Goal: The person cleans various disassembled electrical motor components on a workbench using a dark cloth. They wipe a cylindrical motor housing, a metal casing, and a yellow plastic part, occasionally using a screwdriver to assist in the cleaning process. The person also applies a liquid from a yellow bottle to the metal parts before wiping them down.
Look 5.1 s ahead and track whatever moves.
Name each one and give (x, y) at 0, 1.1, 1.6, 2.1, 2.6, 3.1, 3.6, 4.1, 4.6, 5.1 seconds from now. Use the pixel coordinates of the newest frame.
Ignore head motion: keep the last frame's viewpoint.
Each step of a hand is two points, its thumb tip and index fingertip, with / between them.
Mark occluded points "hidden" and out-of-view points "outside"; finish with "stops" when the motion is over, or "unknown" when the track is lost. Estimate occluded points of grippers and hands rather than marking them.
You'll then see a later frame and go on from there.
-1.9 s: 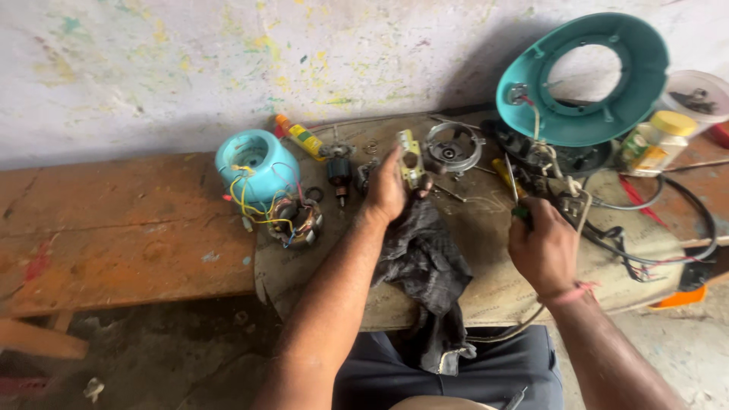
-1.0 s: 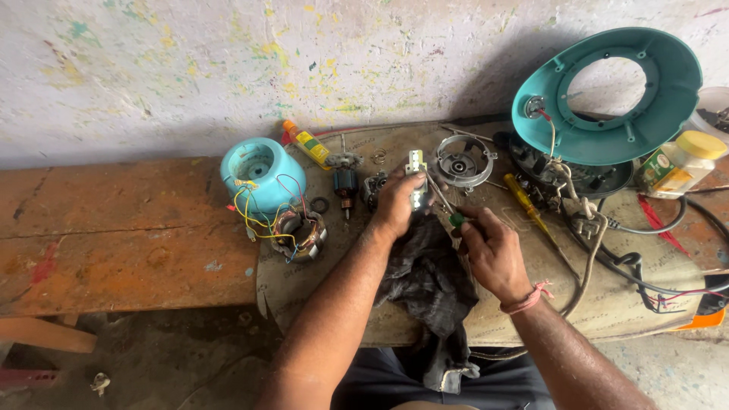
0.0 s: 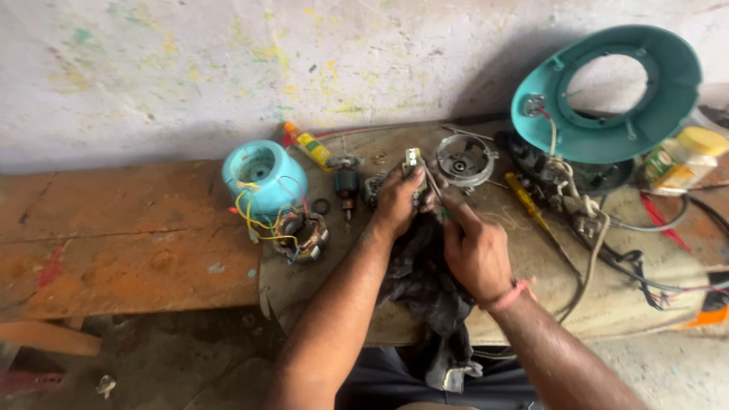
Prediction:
yellow brush holder plate: (413, 174) (417, 183) (415, 182) (411, 180) (409, 189) (407, 194) (436, 175) (430, 175) (401, 158) (402, 158)
green-handled screwdriver: (442, 207) (432, 218) (432, 220) (429, 214) (475, 206) (449, 191) (487, 148) (461, 138) (430, 207) (430, 205)
left hand: (419, 171)/(431, 172) (398, 160)/(431, 160) (400, 158)/(428, 159) (397, 158)/(427, 158) (386, 155)/(417, 151) (392, 164)/(406, 152) (421, 181)/(440, 151) (422, 183)/(434, 152) (414, 174)/(394, 132) (418, 165)/(398, 137)
right hand: (447, 223)/(443, 200) (438, 230)/(432, 204) (440, 228)/(431, 200) (438, 228)/(429, 203) (449, 213)/(455, 207) (423, 214)/(433, 206) (457, 168)/(463, 159) (454, 157)/(460, 140) (438, 222)/(435, 195) (436, 220)/(427, 195)

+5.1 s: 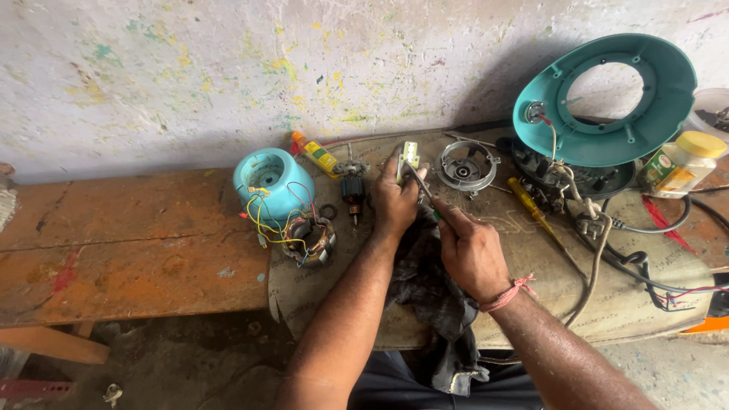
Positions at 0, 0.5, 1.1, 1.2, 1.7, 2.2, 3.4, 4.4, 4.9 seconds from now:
yellow brush holder plate: (408, 163) (413, 164) (405, 168) (405, 170) (406, 171) (411, 171) (413, 184) (424, 161) (424, 163)
green-handled screwdriver: (436, 208) (437, 196) (451, 210) (444, 210) (438, 206) (441, 206) (471, 212) (490, 201) (488, 210)
left hand: (424, 170)/(405, 143) (423, 171)/(408, 146) (416, 169)/(412, 155) (414, 171)/(411, 152) (408, 167)/(417, 157) (410, 167)/(419, 163) (402, 174)/(420, 155) (422, 178)/(425, 167) (419, 175)/(424, 166)
right hand: (443, 222)/(433, 198) (443, 210)/(437, 184) (455, 222)/(454, 194) (449, 226)/(447, 199) (446, 224)/(441, 197) (447, 222)/(441, 194) (462, 218)/(460, 209) (461, 187)/(440, 161) (454, 194)/(434, 164)

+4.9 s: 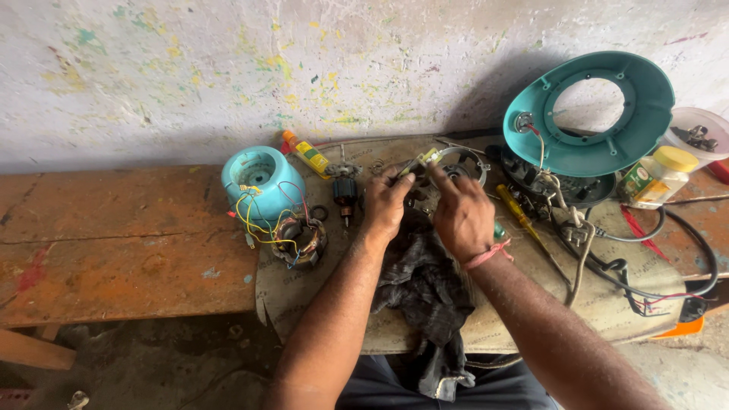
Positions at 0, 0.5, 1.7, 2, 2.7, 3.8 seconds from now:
yellow brush holder plate: (417, 165) (417, 163) (403, 160) (399, 158) (396, 172) (399, 176)
green-handled screwdriver: (481, 212) (480, 211) (476, 211) (536, 248) (530, 245) (530, 245)
dark cloth: (424, 287) (424, 287) (424, 287) (424, 287) (444, 274) (439, 296)
left hand: (412, 177)/(417, 168) (411, 177)/(416, 166) (403, 170)/(405, 160) (398, 168)/(395, 159) (402, 188)/(400, 178) (366, 180)/(400, 164)
right hand: (446, 196)/(428, 166) (445, 192)/(425, 165) (458, 200)/(447, 180) (499, 219)/(497, 211) (481, 226)/(475, 228) (399, 210)/(391, 190)

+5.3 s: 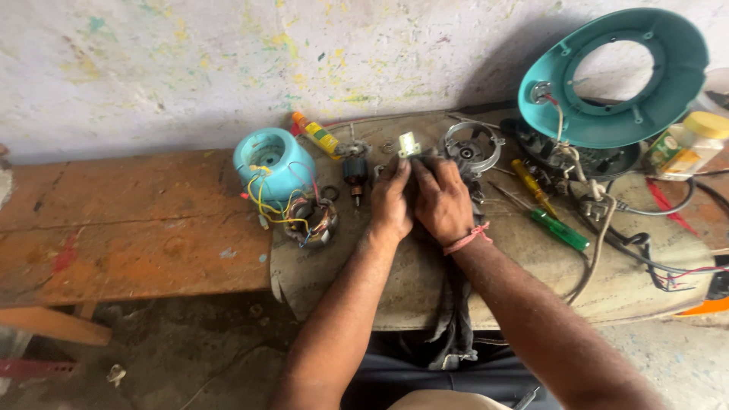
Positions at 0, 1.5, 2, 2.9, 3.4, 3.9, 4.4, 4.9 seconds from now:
yellow brush holder plate: (408, 149) hidden (415, 168) (415, 164) (408, 163) (398, 177) hidden hidden
dark cloth: (453, 271) (456, 272) (451, 209) (446, 231) (475, 224) (442, 238) (445, 226) (444, 234)
left hand: (404, 163)/(413, 151) (394, 163)/(412, 155) (398, 165)/(403, 161) (395, 158)/(413, 160) (394, 161)/(432, 163) (384, 160)/(419, 159) (415, 171)/(432, 172) (408, 165)/(434, 166)
right hand: (422, 182)/(416, 158) (426, 168)/(423, 142) (472, 148)/(467, 132) (461, 186)/(461, 174) (417, 211)/(409, 180) (448, 189)/(447, 184) (431, 176)/(437, 163) (440, 176)/(444, 164)

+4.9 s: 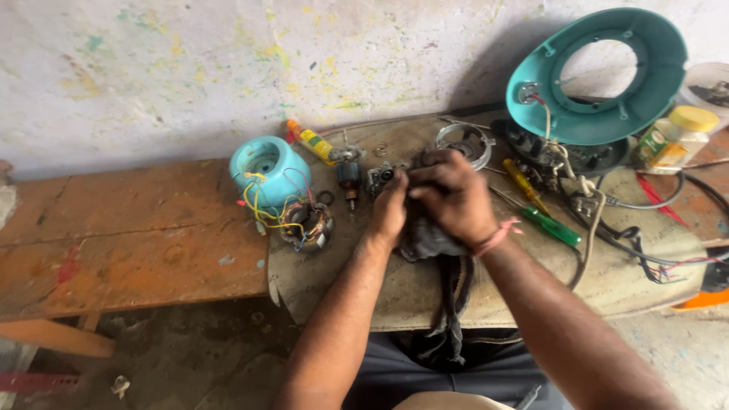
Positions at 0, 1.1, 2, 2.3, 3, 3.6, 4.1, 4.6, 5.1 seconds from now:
yellow brush holder plate: hidden (410, 164) hidden hidden (408, 163) (393, 163) (388, 175) (399, 161) (400, 160)
dark cloth: (432, 236) (428, 249) (430, 243) (431, 244) (434, 249) (431, 251) (433, 251) (419, 249) (411, 248)
left hand: (397, 171)/(422, 171) (414, 183)/(416, 152) (413, 186)/(417, 152) (412, 184)/(415, 151) (410, 184)/(412, 149) (380, 173)/(396, 152) (367, 158)/(395, 141) (381, 150)/(409, 140) (385, 155)/(413, 148)
right hand: (426, 180)/(429, 168) (419, 178)/(426, 178) (423, 168)/(429, 173) (423, 170)/(427, 170) (416, 172)/(423, 174) (416, 186)/(425, 184) (445, 205)/(449, 199) (417, 188)/(423, 180) (406, 188)/(410, 183)

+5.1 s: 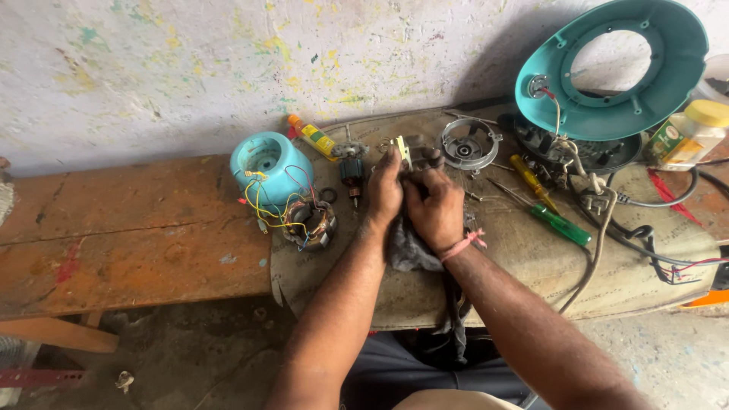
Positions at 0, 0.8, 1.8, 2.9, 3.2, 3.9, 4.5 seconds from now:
yellow brush holder plate: (403, 155) (398, 167) (393, 152) (364, 164) (356, 163) (432, 210) (466, 187)
dark cloth: (415, 248) (427, 240) (416, 241) (475, 229) (580, 241) (679, 193) (679, 193)
left hand: (388, 150)/(416, 142) (383, 146)/(413, 138) (382, 151)/(403, 146) (344, 146)/(378, 137) (349, 147)/(362, 145) (429, 218)/(418, 198) (383, 167)/(382, 162)
right hand: (409, 184)/(413, 178) (442, 185)/(442, 174) (414, 178)/(404, 152) (531, 209)/(525, 189) (643, 133)/(646, 114) (453, 214)/(451, 202) (485, 201)/(489, 199)

